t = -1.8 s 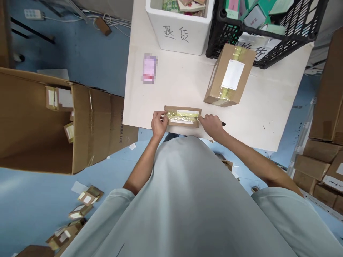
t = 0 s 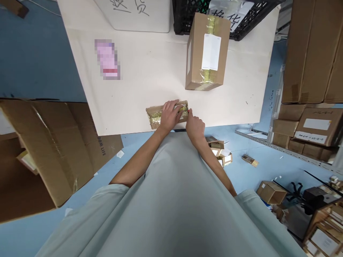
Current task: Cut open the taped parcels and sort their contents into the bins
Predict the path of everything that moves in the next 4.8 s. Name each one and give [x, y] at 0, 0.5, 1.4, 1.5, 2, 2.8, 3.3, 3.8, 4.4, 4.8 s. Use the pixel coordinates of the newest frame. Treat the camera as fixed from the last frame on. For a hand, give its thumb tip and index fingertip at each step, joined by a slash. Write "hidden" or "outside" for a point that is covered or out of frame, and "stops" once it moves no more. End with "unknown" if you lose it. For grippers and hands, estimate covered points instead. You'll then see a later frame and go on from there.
small flat cardboard box: [167, 115] [169, 116] [171, 116] [171, 117] [171, 116] [171, 117] [174, 115] [172, 115] [167, 121] [157, 122]
red and black utility knife: [190, 116] [190, 120] [161, 126] [159, 127] [155, 127] [202, 120] [198, 109] stops
left hand: [182, 110]/[184, 107] [180, 111]/[186, 110] [155, 110]/[154, 108] [155, 110]/[155, 108] [154, 110]/[155, 109] [154, 118]/[152, 112] [157, 114]/[152, 109] [173, 120]/[161, 106] [158, 128]/[148, 111] [151, 129]/[149, 113]
right hand: [189, 121]/[190, 107] [188, 125]/[189, 116] [159, 127]/[157, 122] [156, 126]/[155, 119] [155, 131]/[155, 129] [199, 123]/[204, 117] [199, 114]/[199, 107] [189, 110]/[187, 110] [184, 116]/[182, 118] [174, 120]/[174, 120]

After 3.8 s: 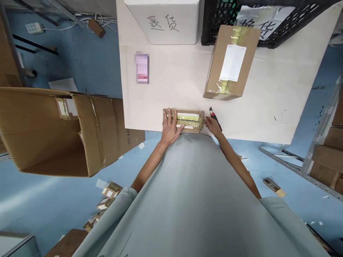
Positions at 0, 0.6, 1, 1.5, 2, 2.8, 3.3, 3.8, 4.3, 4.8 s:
small flat cardboard box: [185, 121] [178, 125] [167, 126] [179, 121] [178, 118] [181, 116] stops
red and black utility knife: [214, 118] [214, 118] [214, 118] [214, 118] [214, 118] [214, 118] [213, 122] [200, 121] [178, 117] [178, 115]
left hand: [184, 126]/[176, 110] [168, 131]/[164, 114] [159, 132]/[161, 116] [177, 125]/[172, 111] [183, 128]/[173, 110] [164, 117]/[163, 108] [164, 119]/[166, 115] [165, 118]/[167, 114] stops
right hand: [204, 118]/[202, 117] [196, 124]/[194, 124] [184, 126]/[185, 126] [191, 123]/[190, 119] [194, 121]/[195, 116] [201, 119]/[198, 115] [211, 128]/[215, 121] [193, 116]/[196, 115] [172, 119]/[178, 117] [181, 116]/[181, 119]

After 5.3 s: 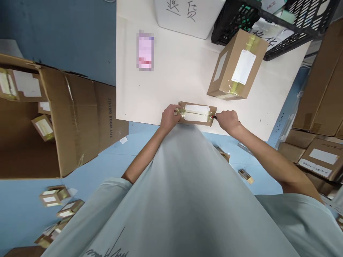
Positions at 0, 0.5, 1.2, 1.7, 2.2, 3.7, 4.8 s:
small flat cardboard box: [197, 114] [186, 107] [189, 108] [187, 108] [188, 109] [189, 110] [186, 107]
red and black utility knife: [217, 117] [211, 111] [215, 118] [207, 113] [208, 118] [206, 123] [217, 121]
left hand: [178, 114]/[182, 108] [191, 111]/[191, 102] [203, 113]/[205, 103] [201, 113]/[205, 103] [201, 113]/[203, 103] [172, 103]/[171, 97] [171, 107]/[170, 103]
right hand: [215, 119]/[215, 120] [211, 110]/[208, 110] [217, 119]/[217, 113] [208, 117]/[211, 107] [210, 126]/[211, 120] [205, 126]/[208, 119] [202, 106]/[194, 97]

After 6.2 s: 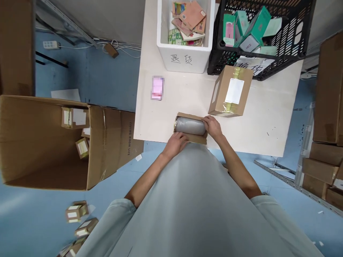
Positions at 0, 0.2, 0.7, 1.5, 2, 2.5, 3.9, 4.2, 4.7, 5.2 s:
small flat cardboard box: [191, 128] [191, 128] [193, 126] [192, 135] [191, 140] stops
colorful children's book: hidden hidden hidden hidden hidden hidden [189, 132] [190, 129] [180, 129] [192, 125]
translucent white wrapping sheet: [190, 126] [190, 126] [193, 126] [194, 135] [194, 135] [189, 134] [197, 131] [197, 129] [185, 124] [197, 122]
left hand: [188, 141]/[188, 139] [181, 139]/[187, 134] [186, 134]/[188, 120] [180, 145]/[186, 127] [181, 151]/[185, 134] [181, 151]/[185, 132] [160, 143]/[181, 141] [182, 135]/[181, 121] [178, 129]/[176, 122] [187, 124]/[182, 116]
right hand: [203, 121]/[200, 120] [204, 120]/[200, 120] [196, 133]/[194, 127] [194, 146]/[193, 146] [195, 155]/[193, 150] [191, 149]/[188, 145] [196, 143]/[200, 147] [194, 141]/[196, 142] [193, 133]/[198, 127] [221, 126]/[219, 128]

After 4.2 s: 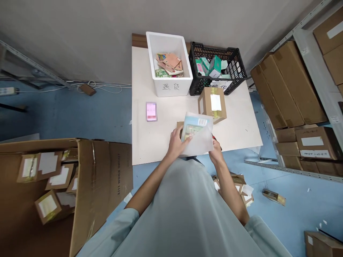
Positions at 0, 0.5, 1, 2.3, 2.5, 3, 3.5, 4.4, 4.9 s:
colorful children's book: [196, 131] [187, 133] [190, 130] [196, 131] [202, 126] [218, 121] [193, 131] [202, 130] [208, 126]
translucent white wrapping sheet: [197, 136] [187, 133] [197, 129] [201, 125] [194, 125] [191, 128] [196, 129] [188, 123] [188, 123]
left hand: [193, 136]/[186, 128] [191, 131]/[185, 128] [197, 125]/[187, 123] [199, 120]/[191, 122] [192, 120]/[187, 125] [184, 137]/[187, 134] [184, 137]/[183, 133] [194, 132]/[192, 134] [210, 143]/[211, 138]
right hand: [202, 140]/[203, 142] [201, 132]/[201, 130] [218, 123]/[216, 127] [216, 120]/[210, 124] [219, 117]/[215, 122] [231, 117]/[228, 122] [200, 128]/[201, 134] [216, 143]/[207, 141] [208, 137]/[205, 131]

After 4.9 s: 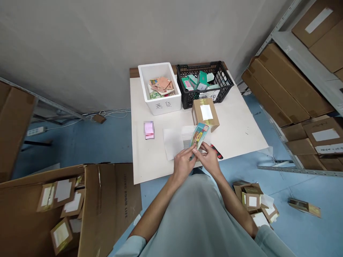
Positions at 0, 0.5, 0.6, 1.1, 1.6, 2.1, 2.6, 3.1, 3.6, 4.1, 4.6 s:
colorful children's book: [199, 136] [203, 138] [204, 137] [198, 130] [200, 130] [196, 132] [182, 124] [161, 86] stops
translucent white wrapping sheet: [177, 141] [177, 141] [177, 141] [177, 141] [177, 141] [177, 141] [177, 141] [177, 141] [193, 136] [191, 146] [184, 147]
left hand: [199, 153]/[201, 148] [199, 140]/[196, 140] [203, 138]/[199, 137] [206, 136]/[206, 132] [197, 129]/[190, 124] [194, 131]/[189, 127] [177, 123]/[171, 118] [168, 125]/[157, 121] [187, 139]/[185, 138] [186, 150]/[189, 148] [180, 150]/[179, 145]
right hand: [194, 149]/[194, 142] [220, 134]/[211, 133] [221, 132]/[212, 130] [209, 134]/[203, 130] [217, 123]/[209, 124] [210, 123]/[203, 122] [194, 120]/[190, 111] [200, 123]/[202, 117] [195, 132]/[193, 134] [193, 148]/[189, 139] [190, 148]/[188, 147]

